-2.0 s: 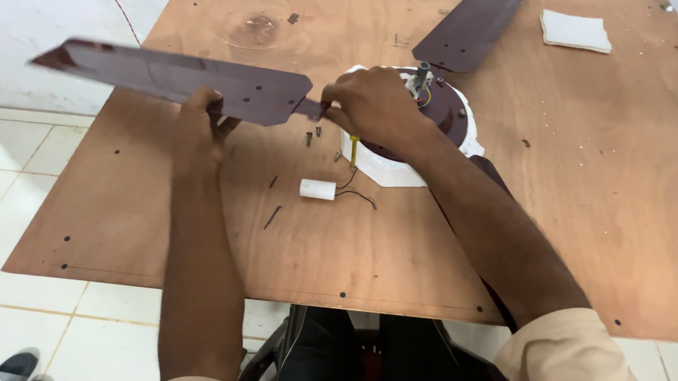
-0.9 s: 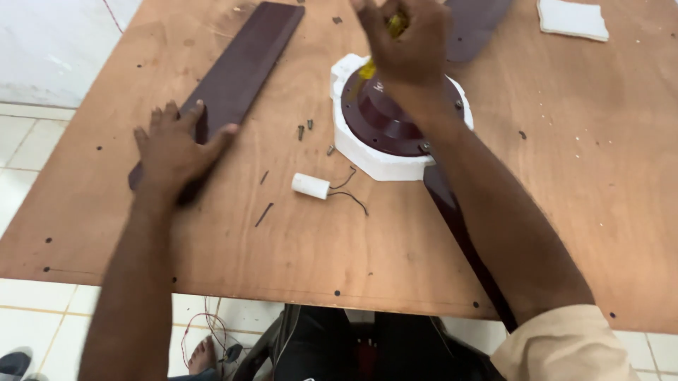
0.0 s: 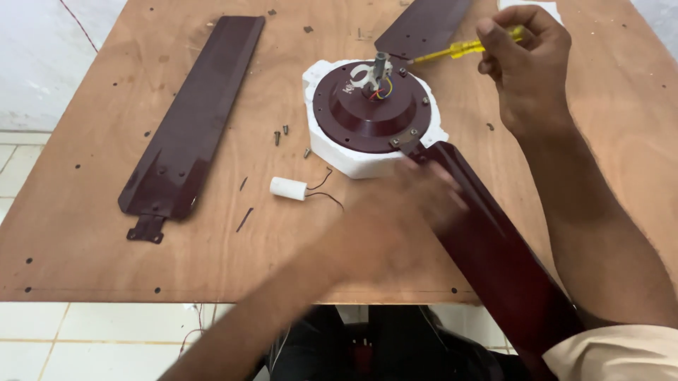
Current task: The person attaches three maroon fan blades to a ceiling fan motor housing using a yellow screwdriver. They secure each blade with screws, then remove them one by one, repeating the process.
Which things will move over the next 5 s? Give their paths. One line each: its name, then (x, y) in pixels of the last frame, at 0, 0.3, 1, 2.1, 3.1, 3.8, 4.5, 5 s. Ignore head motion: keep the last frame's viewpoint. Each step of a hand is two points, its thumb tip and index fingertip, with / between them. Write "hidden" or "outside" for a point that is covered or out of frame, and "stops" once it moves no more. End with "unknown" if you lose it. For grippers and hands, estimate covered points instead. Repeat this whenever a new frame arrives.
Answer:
maroon fan blade: (498, 259) (487, 259) (455, 311) (281, 300) (140, 212) (144, 142) (167, 106) (166, 91)
maroon fan blade: (429, 23) (429, 23) hidden (548, 94) (537, 117) (551, 183) (513, 202) (469, 156)
maroon fan motor housing: (373, 106) (370, 107) (382, 96) (345, 105) (339, 73) (359, 78) (376, 88) (377, 75)
white foam base: (362, 163) (362, 166) (362, 160) (370, 156) (342, 126) (353, 130) (366, 139) (367, 129)
yellow screwdriver: (466, 48) (497, 59) (522, 118) (434, 109) (439, 81) (469, 131) (521, 99) (431, 59)
left hand: (421, 253)/(449, 201) (486, 312)/(502, 294) (400, 299)/(406, 285) outside/(225, 324) (133, 257)/(114, 240) (114, 172)/(105, 158) (147, 133)/(146, 115) (175, 120)/(173, 139)
right hand: (484, 24)/(495, 27) (520, 31)/(532, 32) (552, 95)/(563, 89) (451, 85)/(476, 74) (444, 38)/(443, 38) (469, 94)/(478, 88) (508, 88)/(526, 86) unknown

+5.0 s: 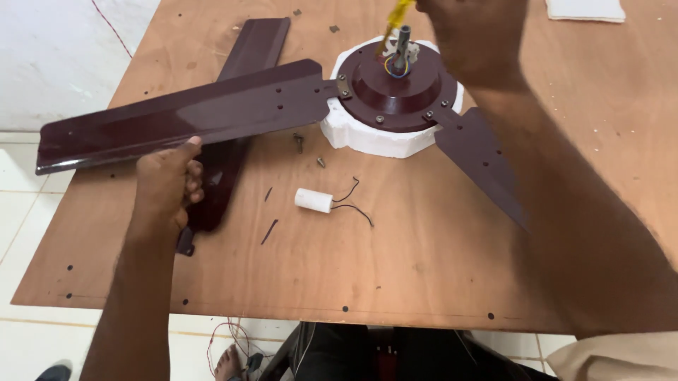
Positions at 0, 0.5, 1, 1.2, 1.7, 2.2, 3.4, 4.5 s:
maroon fan blade: (498, 175) (551, 191) stops
maroon fan motor housing: (396, 87) (381, 93) stops
yellow screwdriver: (453, 69) (357, 33) (349, 29) (350, 32) (344, 39) (347, 33) (341, 35) (336, 41)
left hand: (196, 143)/(195, 161) (291, 123)/(277, 111) (304, 109)/(304, 93) (305, 111)/(304, 94) (303, 111)/(303, 95) (303, 112)/(304, 96) (304, 111)/(303, 96) (233, 136)/(243, 105)

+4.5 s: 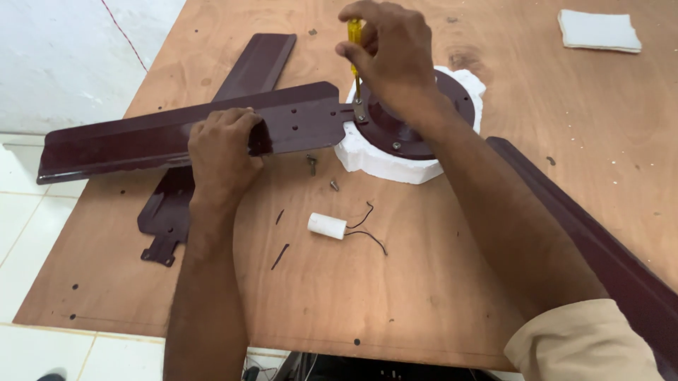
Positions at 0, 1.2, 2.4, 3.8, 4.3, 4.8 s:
yellow screwdriver: (356, 59) (344, 51) (359, 57) stops
right hand: (337, 47)/(344, 14) (338, 56)/(334, 25) (362, 24)/(347, 9) (349, 35)/(353, 16) (349, 35)/(351, 17) (353, 31)/(360, 15)

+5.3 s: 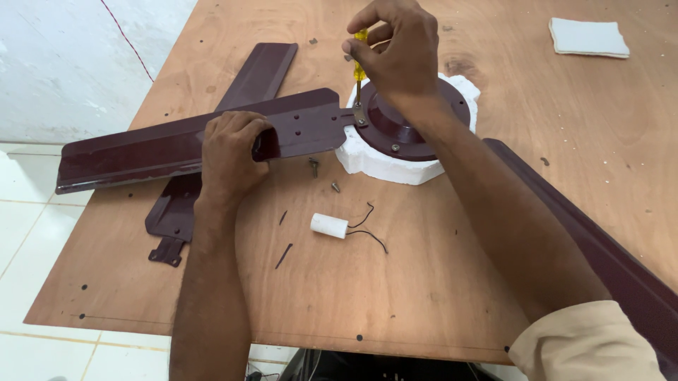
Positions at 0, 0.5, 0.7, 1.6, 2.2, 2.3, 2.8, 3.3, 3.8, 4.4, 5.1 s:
yellow screwdriver: (359, 67) (361, 69) (361, 65) (358, 64) (362, 66) (362, 67) (363, 67) (364, 66) (376, 55) (361, 75) (375, 72)
right hand: (349, 40)/(356, 29) (349, 42)/(357, 29) (357, 41)/(365, 23) (355, 41)/(356, 21) (353, 46)/(361, 27) (354, 43)/(361, 21) (352, 53)/(363, 22) (355, 52)/(365, 28) (377, 33)/(389, 12) (361, 60)/(374, 49) (375, 46)/(386, 40)

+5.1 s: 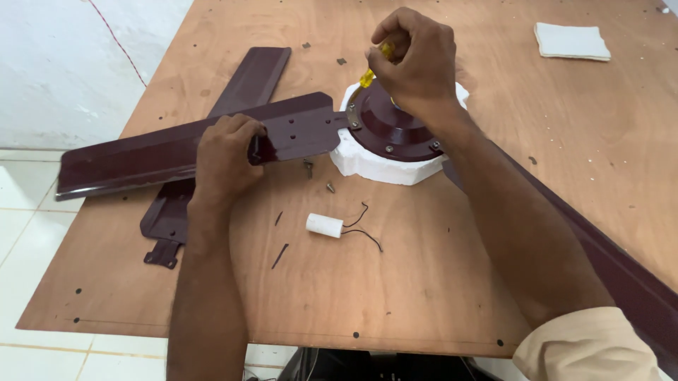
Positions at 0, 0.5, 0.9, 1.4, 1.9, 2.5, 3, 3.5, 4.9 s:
yellow screwdriver: (371, 74) (365, 59) (364, 83) (365, 83) (365, 82) (363, 87) (363, 85) (362, 85) (351, 86)
right hand: (371, 49)/(381, 43) (360, 45)/(378, 42) (355, 61)/(362, 38) (353, 63)/(362, 40) (349, 62)/(366, 42) (346, 67)/(367, 48) (339, 64)/(365, 44) (343, 61)/(354, 47) (346, 68)/(339, 47)

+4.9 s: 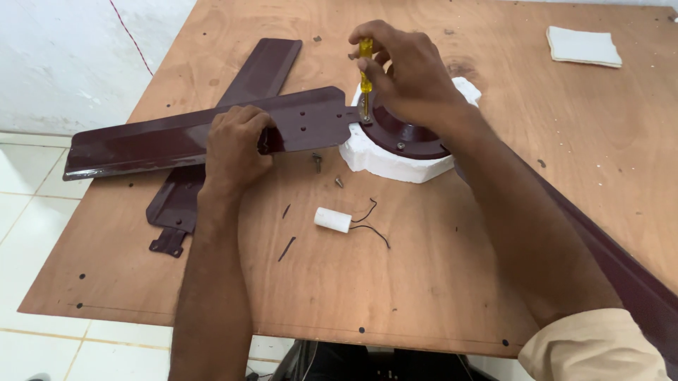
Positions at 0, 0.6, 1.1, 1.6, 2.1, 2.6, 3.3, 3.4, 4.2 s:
left hand: (264, 143)/(271, 127) (263, 144)/(271, 127) (265, 144)/(271, 128) (262, 142)/(269, 126) (263, 141)/(270, 126) (260, 142)/(269, 126) (277, 162)/(276, 113) (271, 168)/(268, 104) (290, 171)/(274, 104)
right hand: (361, 61)/(355, 39) (350, 59)/(358, 43) (375, 49)/(358, 39) (368, 50)/(385, 31) (361, 54)/(358, 34) (361, 57)/(358, 31) (347, 64)/(364, 38) (352, 63)/(362, 37) (366, 55)/(358, 28)

